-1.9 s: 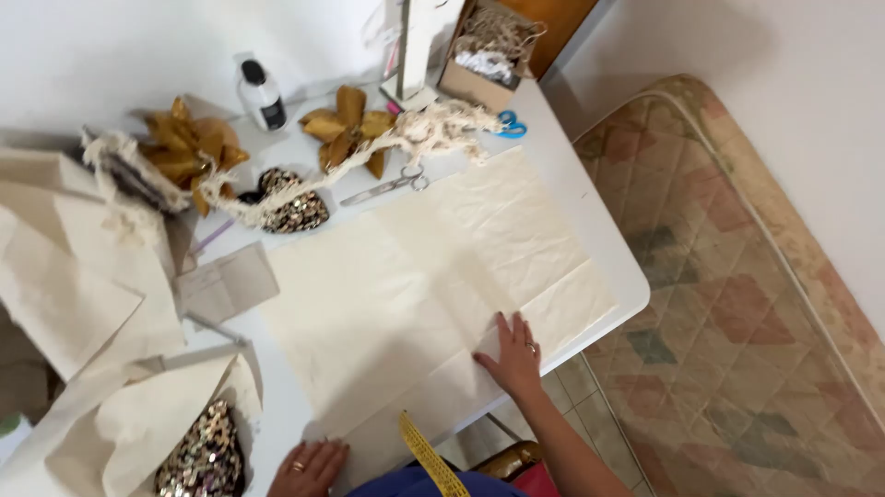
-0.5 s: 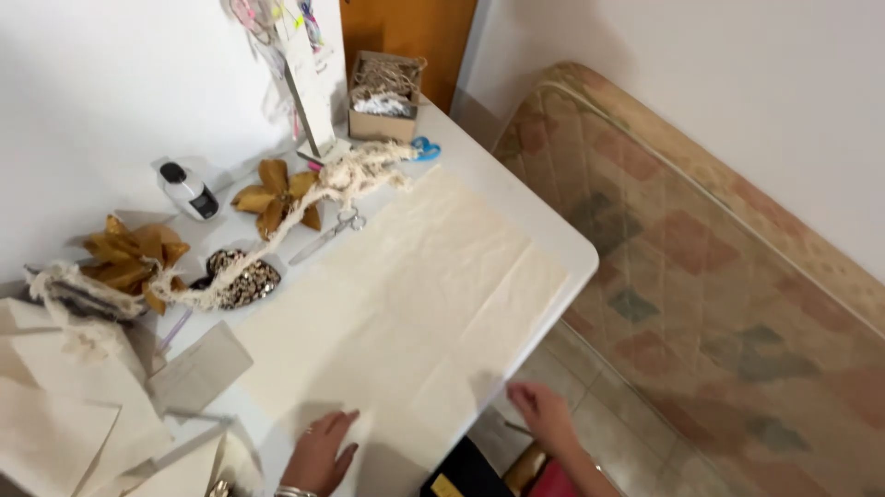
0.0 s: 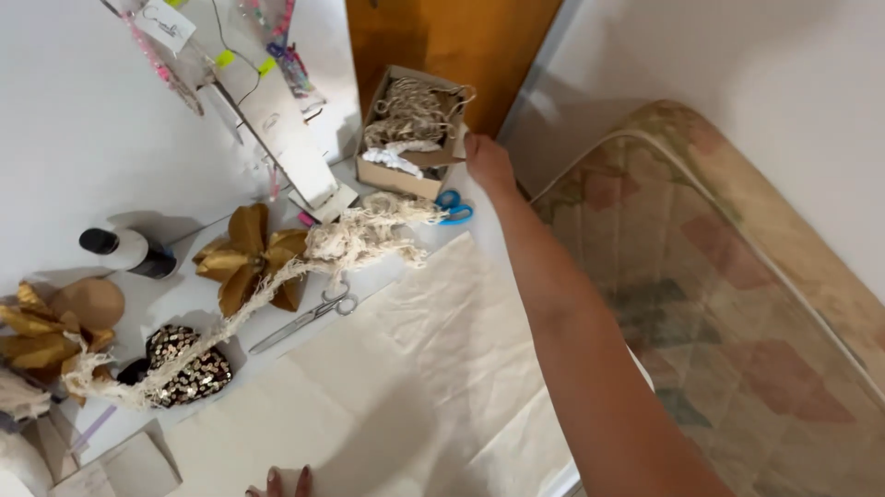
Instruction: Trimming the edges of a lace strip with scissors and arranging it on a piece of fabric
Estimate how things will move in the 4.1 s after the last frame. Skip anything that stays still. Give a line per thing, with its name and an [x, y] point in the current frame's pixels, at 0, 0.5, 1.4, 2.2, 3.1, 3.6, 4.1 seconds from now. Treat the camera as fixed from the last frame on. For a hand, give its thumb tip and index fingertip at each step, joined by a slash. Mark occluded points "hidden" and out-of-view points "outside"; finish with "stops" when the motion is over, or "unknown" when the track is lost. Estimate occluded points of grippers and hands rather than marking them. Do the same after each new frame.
cardboard box of trims: [411, 134] [437, 117] [498, 405] [460, 442] [469, 440] stops
beige twisted cord bundle: [415, 108] [446, 86] [506, 389] [475, 436] [497, 446] [487, 453] [482, 448]
white pom-pom trim: [398, 155] [424, 136] [469, 462] outside outside outside outside
right hand: [466, 142]/[469, 156] [479, 125]/[481, 137] [546, 440]/[544, 452] [446, 454]/[442, 422] [509, 477]/[497, 460] outside outside

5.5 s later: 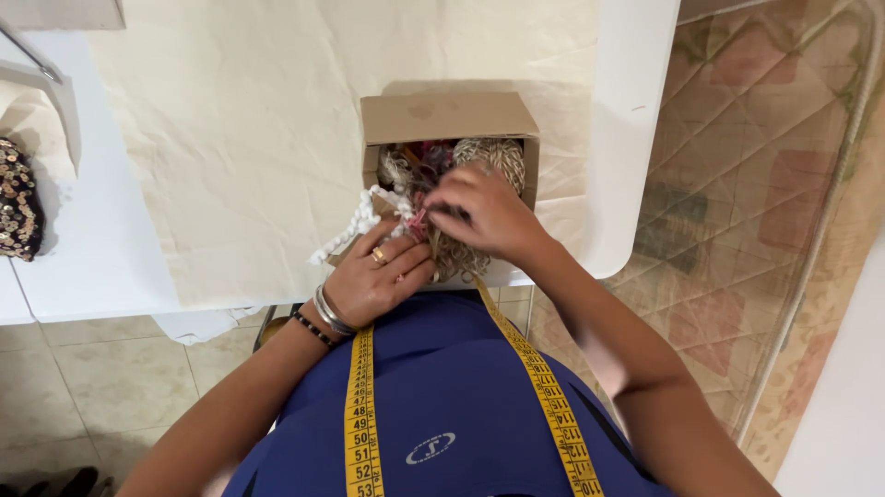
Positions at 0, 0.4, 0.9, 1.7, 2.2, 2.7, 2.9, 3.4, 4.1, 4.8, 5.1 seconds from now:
short cream fringed lace piece: [394, 168] [394, 168] [387, 167] [518, 225] [501, 216] [535, 200] [550, 202] [545, 231] [413, 153] hidden hidden
beige twisted cord bundle: [477, 207] [466, 196] [489, 235] [489, 235] [489, 235] [489, 235] [489, 235] [489, 235] [492, 183] [499, 197] [473, 195]
white pom-pom trim: [362, 218] [379, 208] [413, 229] [364, 148] stops
left hand: [431, 269]/[436, 265] [396, 249]/[405, 210] [442, 274]/[445, 261] [458, 252]/[492, 173] [478, 255]/[472, 215] [411, 230]/[413, 206] [400, 226]/[398, 205] [494, 229]/[517, 183] [426, 215]/[440, 184] [418, 178]/[416, 162] [447, 260]/[439, 189]
right hand: [433, 214]/[433, 202] [464, 227]/[454, 221] [405, 174]/[407, 171] [526, 192]/[508, 177] [560, 178]/[511, 153] [651, 163]/[628, 144] [692, 176]/[664, 149] [583, 248]/[540, 243] [512, 214]/[512, 202] [526, 210]/[524, 185] [474, 234]/[470, 218]

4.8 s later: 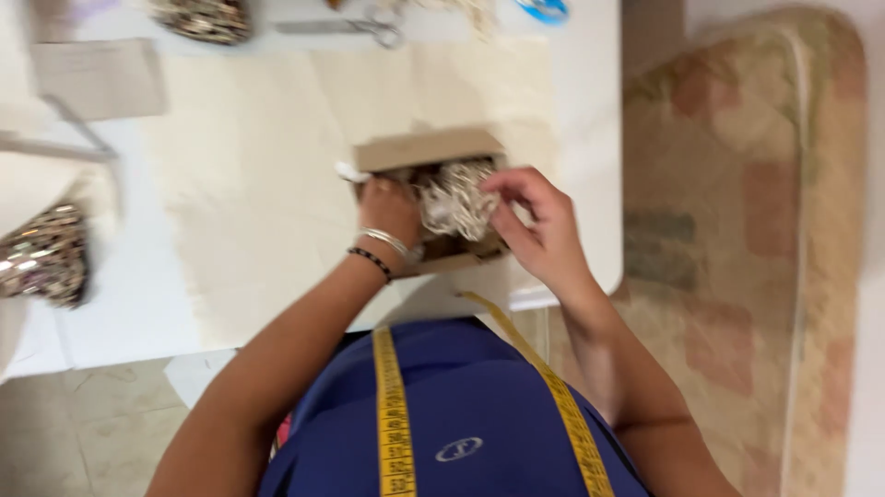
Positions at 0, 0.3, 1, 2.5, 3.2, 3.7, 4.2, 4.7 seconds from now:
long cream fringed lace strip: [470, 14] [470, 14] [470, 14] outside outside [301, 117] [307, 103] [307, 102]
beige twisted cord bundle: [466, 197] [448, 204] [454, 214] [423, 168] [371, 166] [414, 218] [413, 213] [410, 210]
left hand: [409, 210]/[407, 198] [433, 265]/[418, 201] [363, 261]/[382, 264] [258, 9]/outside [224, 94]/[236, 76] [255, 207]/[239, 188] [257, 186]/[256, 174] [263, 181]/[255, 180]
right hand: [489, 204]/[484, 183] [452, 238]/[447, 223] [640, 143]/[643, 130] [395, 23]/[382, 31] [252, 78]/[250, 52] [314, 113]/[311, 115] [266, 156]/[253, 151] [271, 157]/[261, 152]

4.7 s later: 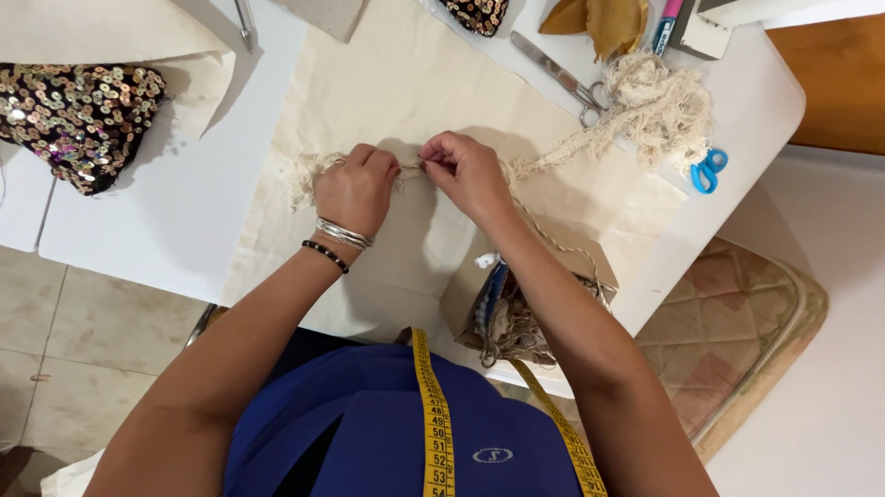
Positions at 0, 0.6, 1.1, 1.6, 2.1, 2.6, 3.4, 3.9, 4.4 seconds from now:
long cream fringed lace strip: [523, 168] [535, 165] [553, 170] [592, 175] [586, 169] [582, 173] [577, 179] [586, 181] [582, 166]
beige twisted cord bundle: [532, 311] [533, 310] [525, 313] [528, 314] [571, 297] [571, 296] [573, 299] [579, 300] [520, 314]
left hand: [392, 172]/[387, 169] [399, 200]/[402, 168] [403, 174]/[388, 162] [405, 140]/[396, 130] [411, 143]/[388, 137] [418, 148]/[380, 152] [416, 151]/[382, 153] [415, 153]/[381, 154] [323, 162]/[312, 162]
right hand: [427, 166]/[422, 156] [439, 166]/[439, 155] [447, 165]/[444, 156] [467, 152]/[462, 147] [458, 122]/[456, 122] [451, 116]/[450, 119] [451, 123]/[450, 120] [459, 128]/[458, 123] [461, 125]/[460, 121]

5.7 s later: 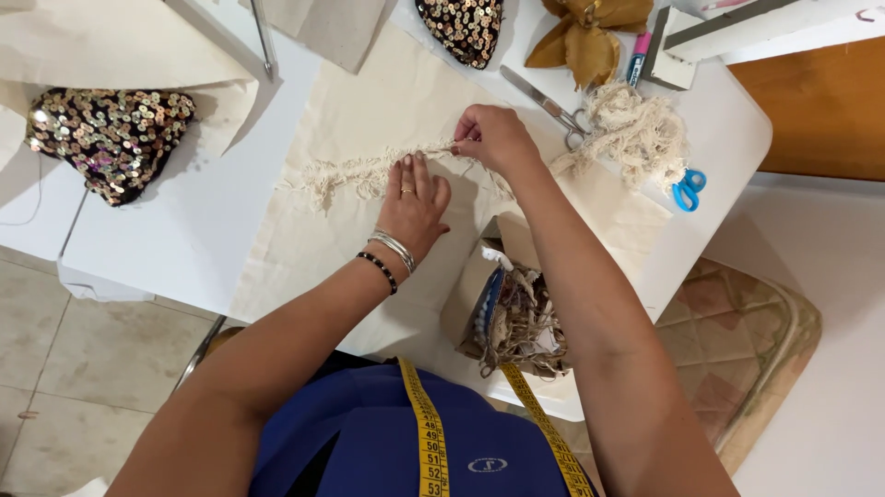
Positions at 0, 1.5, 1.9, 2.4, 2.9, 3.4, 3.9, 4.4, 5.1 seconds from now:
cardboard box of trims: [514, 304] [514, 304] [514, 304] [514, 304] [514, 304] [514, 304] [524, 304] [815, 172] [743, 149]
long cream fringed lace strip: [463, 152] [549, 178] [533, 179] [518, 195] [516, 207] [516, 204] [506, 193] [514, 180] [505, 185]
beige twisted cord bundle: [532, 318] [596, 319] [684, 357] [613, 335] [583, 321] [583, 321] [560, 305] [845, 185] [775, 149]
white pom-pom trim: [495, 257] [495, 257] [495, 257] [495, 257] [495, 257] [495, 257] [482, 235] [872, 84] hidden
left hand: [445, 232]/[440, 179] [391, 242]/[395, 226] [373, 224]/[366, 210] [380, 249]/[371, 229] [391, 283]/[385, 234] [387, 287]/[381, 237] [361, 276]/[343, 220] [361, 275]/[347, 220] [358, 267]/[355, 228]
right hand: [458, 150]/[457, 140] [700, 268]/[704, 223] [786, 482]/[778, 486] [622, 385]/[610, 358] [556, 363]/[562, 345] [597, 359]/[611, 328] [582, 342]/[574, 347] [813, 250]/[797, 261] [757, 232]/[752, 227]

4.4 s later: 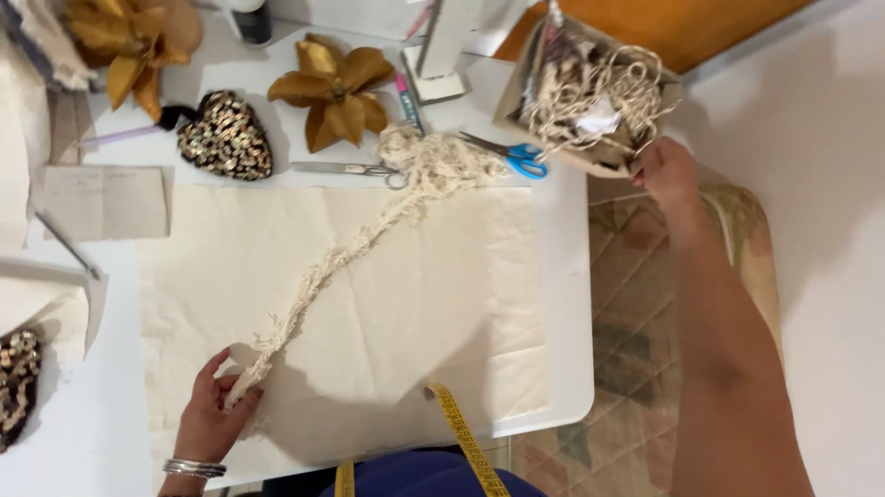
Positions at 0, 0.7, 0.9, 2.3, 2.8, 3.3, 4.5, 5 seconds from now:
cardboard box of trims: [588, 94] [539, 111] stops
long cream fringed lace strip: [366, 237] [361, 246] [360, 247] [366, 231] [366, 231] [336, 253] [362, 288] [430, 315]
beige twisted cord bundle: [615, 90] [547, 95] [547, 95] [547, 95] [547, 95] [547, 95] [547, 95] hidden
left hand: [257, 395]/[226, 353] [251, 390]/[233, 356] [236, 389]/[228, 352] unknown
right hand: [646, 150]/[641, 167] [591, 163]/[589, 161] [556, 327]/[534, 299] [314, 384]/[315, 369] [325, 375]/[331, 357] unknown

